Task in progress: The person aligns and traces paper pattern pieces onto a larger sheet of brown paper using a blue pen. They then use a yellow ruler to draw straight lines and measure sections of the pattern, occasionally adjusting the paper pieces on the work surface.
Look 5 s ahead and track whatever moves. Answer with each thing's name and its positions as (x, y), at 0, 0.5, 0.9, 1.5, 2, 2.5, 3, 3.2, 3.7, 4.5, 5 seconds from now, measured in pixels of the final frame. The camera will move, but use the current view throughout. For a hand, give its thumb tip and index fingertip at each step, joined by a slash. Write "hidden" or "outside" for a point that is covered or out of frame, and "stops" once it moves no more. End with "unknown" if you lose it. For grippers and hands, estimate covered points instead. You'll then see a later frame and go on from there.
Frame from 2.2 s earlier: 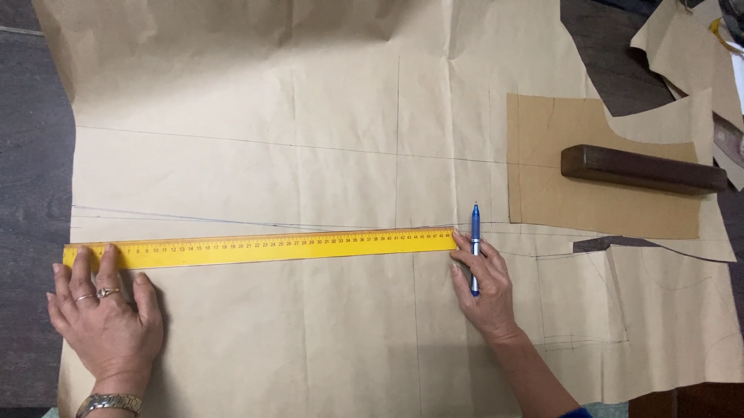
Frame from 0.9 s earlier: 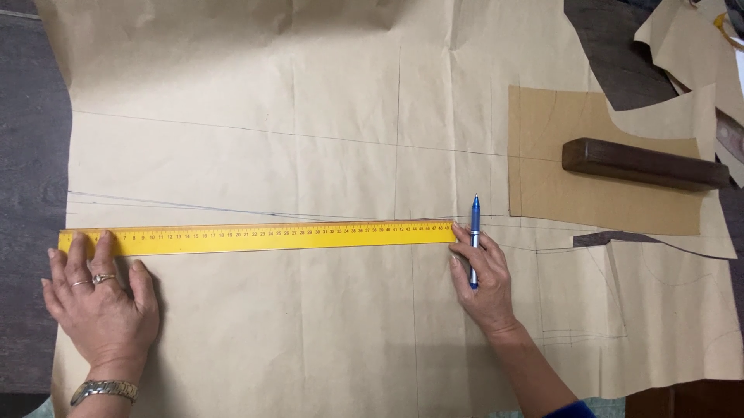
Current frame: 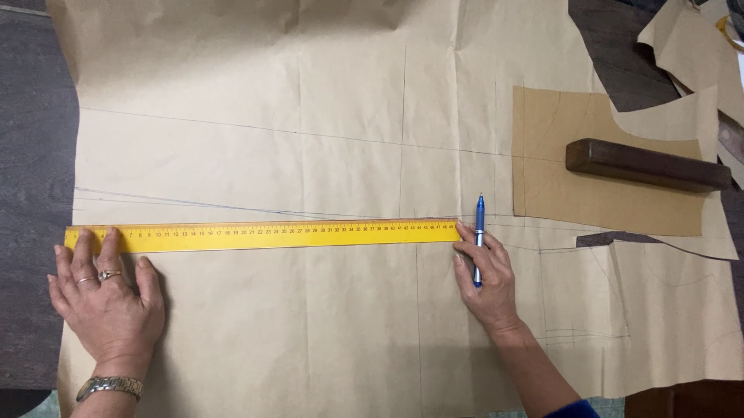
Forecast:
yellow ruler: (266, 235) (266, 235) (270, 236) (278, 236) (271, 236) (274, 235) (278, 235) (277, 237) (285, 232) (271, 235) (281, 234)
blue pen: (479, 239) (479, 240) (478, 242) (478, 242) (479, 242) (478, 241) (377, 222) (218, 216) (103, 210) (409, 263) (451, 304)
left hand: (140, 261)/(113, 233) (140, 262)/(112, 233) (144, 265)/(113, 233) (149, 253)/(118, 233) (182, 247)/(123, 232) (201, 243)/(124, 234) (210, 244)/(128, 236) (212, 246)/(133, 238) (205, 253)/(142, 231) (207, 248)/(126, 238) (212, 248)/(119, 232)
right hand: (456, 256)/(455, 243) (456, 256)/(455, 243) (456, 259)/(454, 246) (456, 258)/(454, 245) (458, 258)/(454, 250) (457, 258)/(453, 249) (363, 231)/(354, 211) (216, 213)/(207, 193) (91, 209)/(90, 205) (398, 270)/(390, 249) (426, 318)/(431, 291)

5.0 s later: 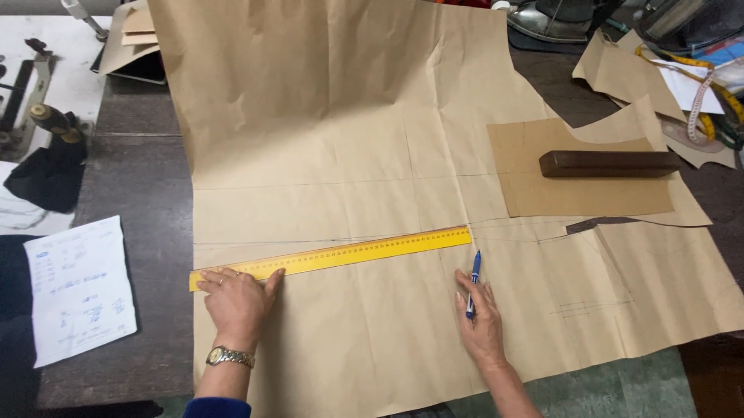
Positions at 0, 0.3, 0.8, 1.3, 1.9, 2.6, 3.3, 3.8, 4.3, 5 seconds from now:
blue pen: (474, 283) (472, 284) (471, 282) (471, 283) (471, 285) (473, 251) stops
left hand: (282, 273)/(216, 269) (278, 273)/(219, 268) (279, 273)/(220, 268) (279, 273)/(221, 268) (277, 275)/(218, 269) (268, 278)/(220, 274) (218, 293)/(195, 283) (207, 286)/(197, 273) (206, 282)/(198, 266) (205, 280)/(186, 266)
right hand: (457, 298)/(457, 276) (456, 297)/(454, 279) (456, 297)/(452, 282) (456, 297)/(452, 282) (456, 298)/(452, 283) (456, 263)/(456, 246) (452, 264)/(461, 244) stops

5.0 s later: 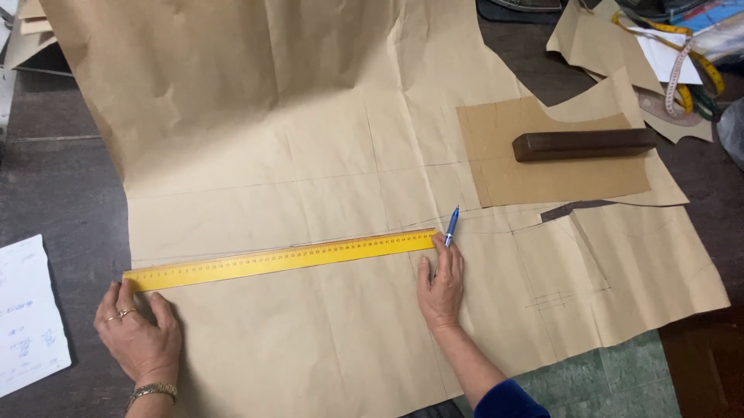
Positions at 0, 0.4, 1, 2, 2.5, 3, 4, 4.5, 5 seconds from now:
right hand: (427, 259)/(436, 236) (426, 261)/(432, 240) (425, 262)/(428, 244) (423, 263)/(424, 249) (425, 262)/(426, 249) (424, 263)/(425, 250) (424, 262)/(424, 250) (428, 261)/(428, 255) (429, 261)/(428, 256)

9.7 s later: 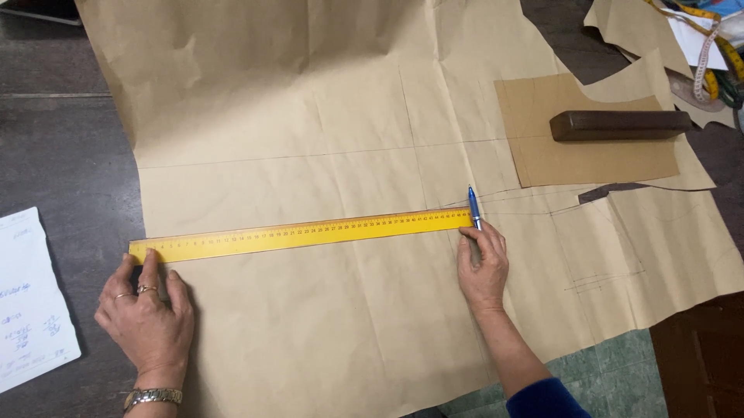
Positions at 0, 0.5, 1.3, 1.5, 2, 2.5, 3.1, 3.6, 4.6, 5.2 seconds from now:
yellow ruler: (305, 235) (305, 234) (308, 234) (310, 236) (317, 237) (316, 236) (310, 234) (300, 237) (320, 284) (424, 327)
blue pen: (475, 218) (476, 218) (482, 219) (490, 227) (265, 230) (177, 228) (233, 221) (445, 205) (532, 299) (487, 293)
left hand: (171, 276)/(154, 254) (169, 275)/(153, 253) (177, 271)/(157, 254) (195, 272)/(162, 253) (230, 289)/(216, 251) (242, 294)/(227, 260) (241, 295)/(232, 246) (233, 295)/(227, 245) (266, 301)/(254, 293) (363, 330)/(344, 338)
right hand: (464, 239)/(462, 230) (463, 239)/(463, 230) (464, 240)/(466, 227) (470, 241)/(475, 223) (257, 233)/(247, 219) (165, 231)/(158, 224) (221, 223)/(221, 222) (437, 204)/(429, 208) (523, 313)/(508, 294) (476, 334)/(473, 296)

